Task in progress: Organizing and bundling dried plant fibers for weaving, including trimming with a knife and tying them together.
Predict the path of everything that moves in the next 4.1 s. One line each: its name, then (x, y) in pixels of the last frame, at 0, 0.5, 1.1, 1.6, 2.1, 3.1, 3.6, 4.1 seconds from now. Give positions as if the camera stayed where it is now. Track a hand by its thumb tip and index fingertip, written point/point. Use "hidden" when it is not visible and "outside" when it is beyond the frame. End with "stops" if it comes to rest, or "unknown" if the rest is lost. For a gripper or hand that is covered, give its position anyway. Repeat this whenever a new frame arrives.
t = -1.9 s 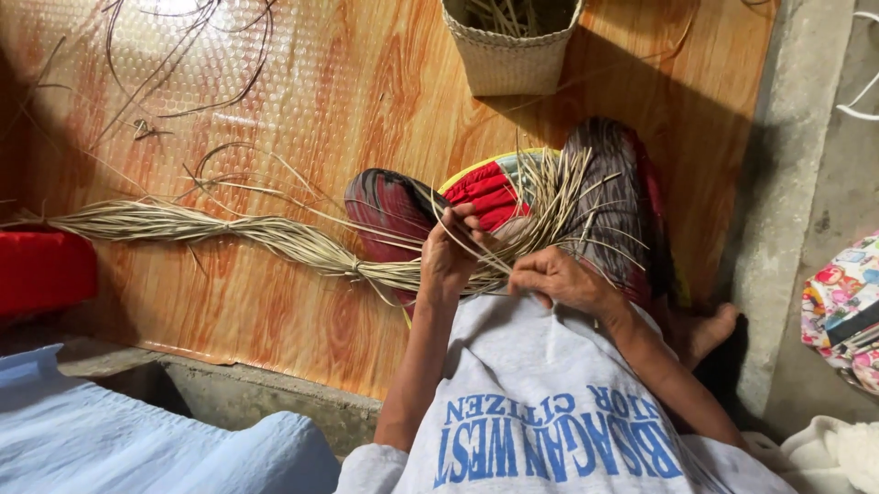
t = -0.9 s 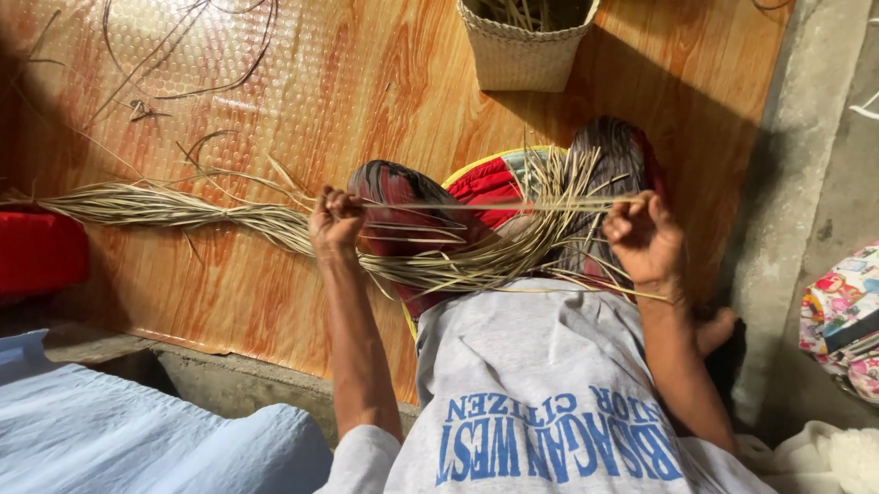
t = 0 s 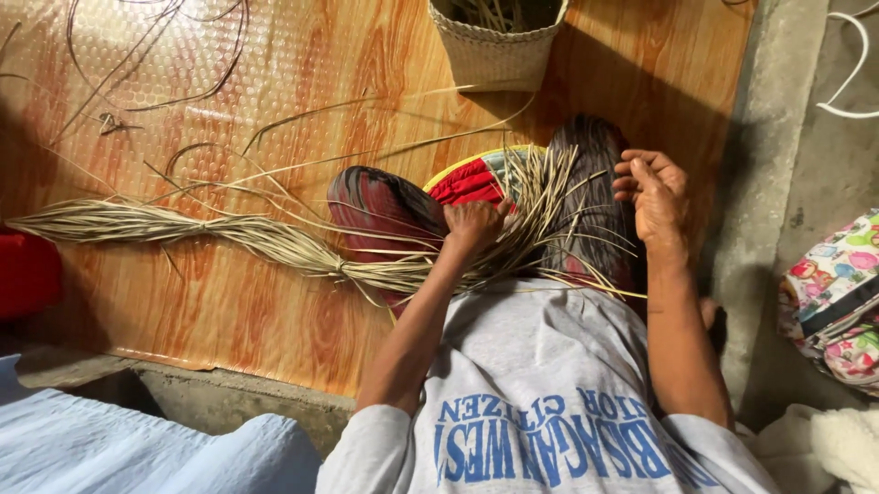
single dried fiber strip: hidden hidden hidden hidden (590, 197) (619, 215) (635, 187) (651, 160)
left hand: (510, 200)/(488, 218) (521, 228)/(529, 232) (529, 273)/(532, 251) (529, 265)/(534, 249) stops
right hand: (636, 158)/(630, 154) (652, 188)/(645, 185) (688, 198)/(680, 205) (642, 166)/(635, 160) (614, 168)/(617, 168) (740, 162)/(743, 159) unknown

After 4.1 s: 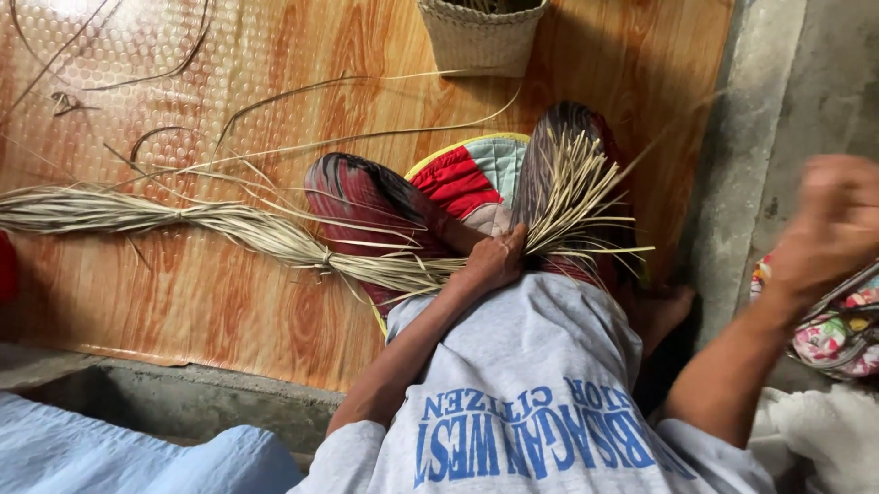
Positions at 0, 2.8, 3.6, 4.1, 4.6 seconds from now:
single dried fiber strip: (646, 151) (637, 220) (667, 222) (743, 207) (577, 229)
left hand: (518, 259)/(519, 235) (544, 255)/(547, 246) (557, 249)/(550, 252) (556, 251)/(548, 256) (437, 249)/(539, 259)
right hand: (832, 175)/(819, 170) (870, 209)/(854, 170) (805, 224)/(787, 198) (805, 207)/(781, 202) (659, 191)/(665, 179)

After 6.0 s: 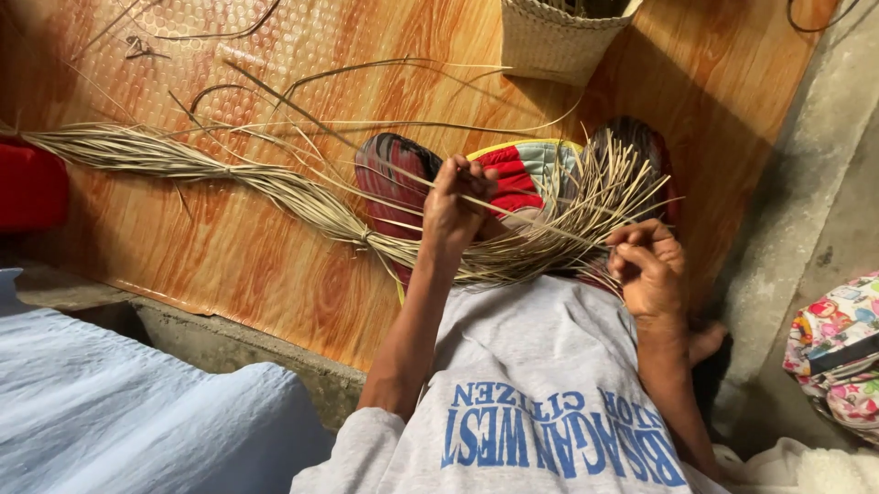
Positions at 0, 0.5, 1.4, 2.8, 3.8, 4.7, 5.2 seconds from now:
single dried fiber strip: (494, 210) (490, 215) (502, 215) (518, 212) (518, 215) (496, 207) (413, 84)
left hand: (446, 160)/(461, 164) (407, 150)/(415, 149) (361, 148)/(370, 146) (356, 155)/(362, 155) (356, 156)/(350, 152) (295, 180)/(297, 174) (182, 102)/(216, 111)
right hand: (622, 247)/(636, 242) (637, 256)/(623, 241) (701, 262)/(680, 261) (777, 259)/(763, 263) (764, 252)/(759, 254) (707, 202)/(711, 197) (638, 100)/(640, 102)

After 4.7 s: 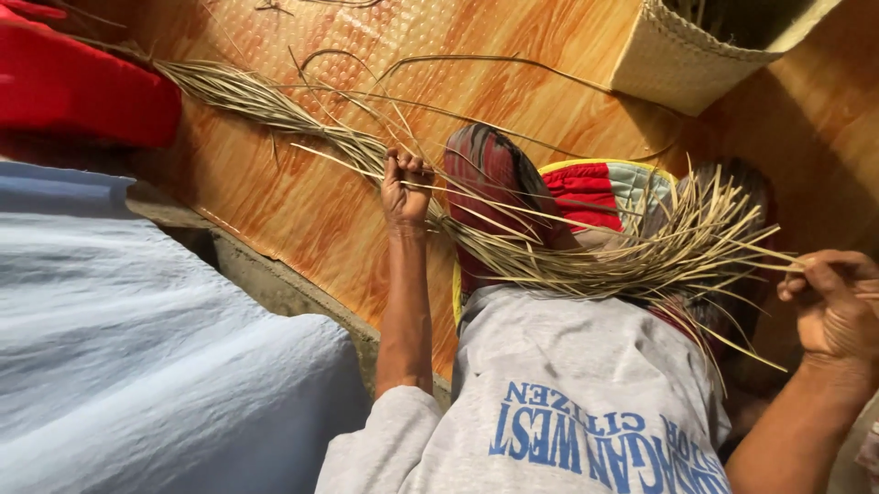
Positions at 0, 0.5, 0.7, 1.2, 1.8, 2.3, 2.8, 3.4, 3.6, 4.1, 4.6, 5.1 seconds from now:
tied bundle of dried plant fibers: (437, 220) (437, 220) (437, 220) (437, 220) (481, 223) (477, 227) (460, 233) (460, 230) (452, 231) (476, 233) (457, 229) (464, 230)
single dried fiber strip: (577, 224) (523, 87) (517, 91) (549, 40) stops
left hand: (387, 157)/(390, 151) (318, 63)/(334, 77) (382, 109)/(396, 103) (484, 174)/(476, 154) (597, 268)/(612, 248) (599, 289)/(601, 246) (702, 282)/(651, 245) (662, 239)/(601, 239) (647, 256)/(617, 263) (690, 348)/(708, 272) (667, 318)/(666, 303) (670, 313)/(680, 301)
right hand: (817, 267)/(823, 262) (763, 146)/(766, 148) (702, 121)/(709, 121) (720, 131)/(725, 123) outside/(873, 295) (817, 301)/(808, 303) (799, 313)/(794, 308) (804, 322)/(795, 316) (801, 324)/(791, 318) (825, 333)/(810, 327) outside (876, 293)/(875, 287)

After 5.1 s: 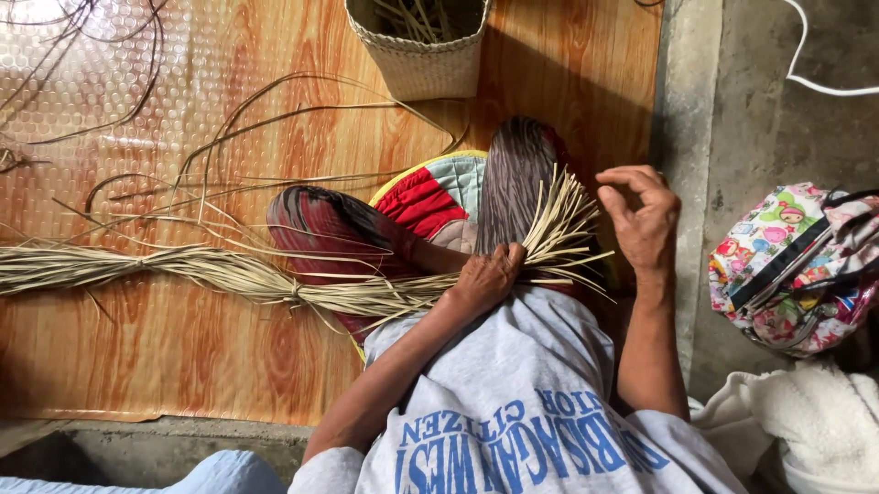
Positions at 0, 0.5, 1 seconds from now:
right hand: (601, 186)/(599, 181) (567, 192)/(558, 181) (590, 191)/(582, 204)

